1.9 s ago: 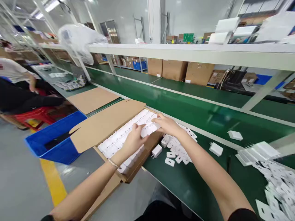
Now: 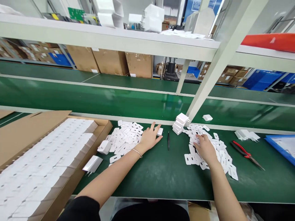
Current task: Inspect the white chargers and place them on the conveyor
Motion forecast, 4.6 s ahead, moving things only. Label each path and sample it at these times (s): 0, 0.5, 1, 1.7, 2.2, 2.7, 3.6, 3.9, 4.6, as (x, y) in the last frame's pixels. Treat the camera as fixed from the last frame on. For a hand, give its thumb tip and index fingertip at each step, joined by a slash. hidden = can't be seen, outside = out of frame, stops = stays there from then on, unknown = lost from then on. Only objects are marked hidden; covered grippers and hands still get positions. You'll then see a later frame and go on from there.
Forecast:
white charger: (159, 131) (160, 135) (156, 143) (161, 143) (161, 142) (161, 141) (161, 139) (162, 143) (159, 151)
white charger: (183, 119) (183, 119) (183, 119) (183, 119) (183, 119) (183, 119) (183, 119) (183, 119) (156, 128)
white charger: (181, 123) (181, 123) (181, 123) (181, 123) (181, 123) (181, 123) (181, 123) (181, 123) (155, 132)
white charger: (179, 126) (179, 126) (179, 126) (179, 126) (179, 126) (179, 126) (179, 126) (179, 126) (155, 135)
white slotted cover plate: (196, 142) (194, 137) (158, 139) (162, 149) (161, 148) (161, 148) (162, 148) hidden hidden
left hand: (161, 136)/(160, 126) (157, 133)/(165, 132) (158, 139)/(165, 141) (161, 147)/(164, 140) (158, 144)/(165, 140) (159, 143)/(166, 142) (161, 147)/(167, 142) (162, 151)/(166, 139) (155, 138)/(151, 132)
right hand: (195, 142)/(196, 136) (191, 134)/(191, 135) (163, 144)/(156, 143) (163, 143)/(160, 143) (163, 143)/(161, 142) (162, 142)/(160, 141) (165, 142)/(161, 140) (178, 130)/(192, 118) (157, 135)/(156, 123)

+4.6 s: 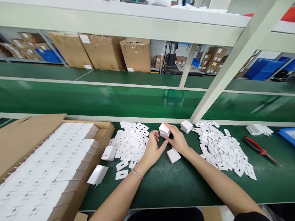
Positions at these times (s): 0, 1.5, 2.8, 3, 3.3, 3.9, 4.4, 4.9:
white charger: (165, 128) (171, 147) (180, 150) (181, 152) (184, 152) (183, 154) (183, 149) (178, 154)
white slotted cover plate: hidden (207, 138) (179, 155) (180, 159) (183, 158) (180, 160) (180, 155) hidden
left hand: (165, 140)/(160, 133) (171, 151)/(174, 142) (176, 156)/(181, 148) (178, 160)/(182, 150) (179, 160)/(184, 149) (179, 160)/(182, 152) (178, 156)/(181, 147) (166, 140)/(161, 128)
right hand: (166, 136)/(164, 123) (201, 136)/(202, 134) (179, 158)/(177, 143) (177, 161)/(176, 145) (181, 160)/(178, 144) (178, 165)/(175, 148) (182, 157)/(177, 142) (177, 162)/(171, 148)

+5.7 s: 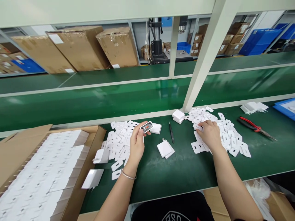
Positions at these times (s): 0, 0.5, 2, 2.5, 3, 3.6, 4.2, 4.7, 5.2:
white charger: (146, 128) (156, 140) (161, 141) (162, 142) (164, 142) (161, 148) (155, 166) hidden hidden
white slotted cover plate: (198, 127) (166, 141) (162, 145) (163, 147) (165, 146) hidden hidden hidden hidden
left hand: (142, 128)/(147, 123) (150, 136)/(160, 136) (160, 144)/(166, 137) (160, 147)/(166, 140) (160, 148)/(168, 138) (156, 132)/(151, 123) (153, 128)/(154, 121) (150, 128)/(151, 122) (147, 130)/(156, 128)
right hand: (198, 128)/(198, 126) (166, 143)/(164, 136) (162, 146)/(161, 134) (162, 150)/(161, 136) (164, 147)/(162, 136) (163, 153)/(158, 141) (192, 128)/(196, 125) (194, 125)/(194, 122) (194, 121)/(192, 118)

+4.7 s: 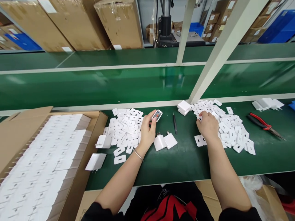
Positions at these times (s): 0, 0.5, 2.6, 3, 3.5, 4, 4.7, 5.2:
white charger: hidden hidden (194, 199) (196, 154) (169, 141) stops
white charger: (156, 116) (157, 122) (156, 127) (159, 127) (155, 122) (157, 125) (162, 129) (162, 128)
white slotted cover plate: (200, 117) (203, 113) (157, 125) (160, 127) (156, 121) (158, 126) (163, 134) (163, 132)
left hand: (154, 118)/(156, 112) (151, 120)/(160, 118) (151, 124)/(159, 122) (154, 126)/(161, 123) (150, 122)/(156, 120) unknown
right hand: (199, 119)/(200, 116) (202, 114)/(200, 111) (186, 201)/(184, 191) (192, 147)/(192, 143) (161, 135)/(162, 126) (163, 132)/(166, 123) (168, 129)/(161, 119) (169, 130)/(166, 128)

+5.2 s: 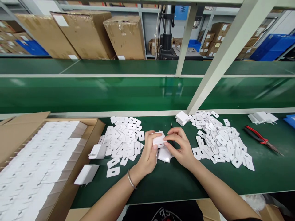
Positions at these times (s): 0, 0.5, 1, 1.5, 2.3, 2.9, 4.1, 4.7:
white charger: (159, 139) (160, 139) (161, 143) (162, 143) (164, 143) (166, 152) (164, 156) (164, 156)
white charger: (182, 117) (182, 117) (182, 117) (182, 117) (182, 117) (182, 117) (158, 140) (155, 133)
white slotted cover plate: (160, 144) (160, 143) (162, 148) (163, 148) (164, 148) hidden hidden hidden
left hand: (155, 144)/(161, 136) (158, 145)/(161, 135) (159, 148)/(164, 139) (160, 147)/(166, 140) (162, 149)/(168, 137) (164, 162)/(168, 146) (158, 144)/(154, 139) (155, 138)/(153, 131)
right hand: (166, 142)/(163, 140) (167, 142)/(166, 144) (165, 144)/(161, 134) (164, 149)/(163, 136) (166, 147)/(165, 139) (182, 135)/(184, 132) (197, 147)/(196, 141) (188, 135)/(187, 133)

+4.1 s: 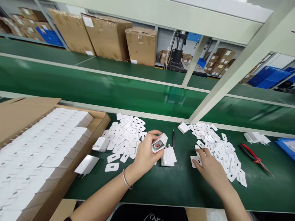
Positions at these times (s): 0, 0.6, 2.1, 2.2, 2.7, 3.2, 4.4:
white charger: (159, 144) (156, 137) (161, 150) (161, 150) (162, 150) (162, 149) (159, 139)
black tweezers: (174, 139) (174, 139) (183, 150) (183, 150) (187, 148) (194, 150) (174, 140)
left hand: (160, 147)/(158, 141) (159, 141)/(158, 134) (162, 150)/(165, 141) (162, 150)/(165, 142) (160, 151)/(165, 142) (161, 149)/(165, 141) (161, 142)/(161, 135)
right hand: (196, 156)/(195, 150) (188, 143)/(187, 141) (180, 150)/(173, 150) (180, 150)/(173, 151) (183, 148)/(177, 149) (185, 149)/(180, 146) (188, 148)/(191, 146)

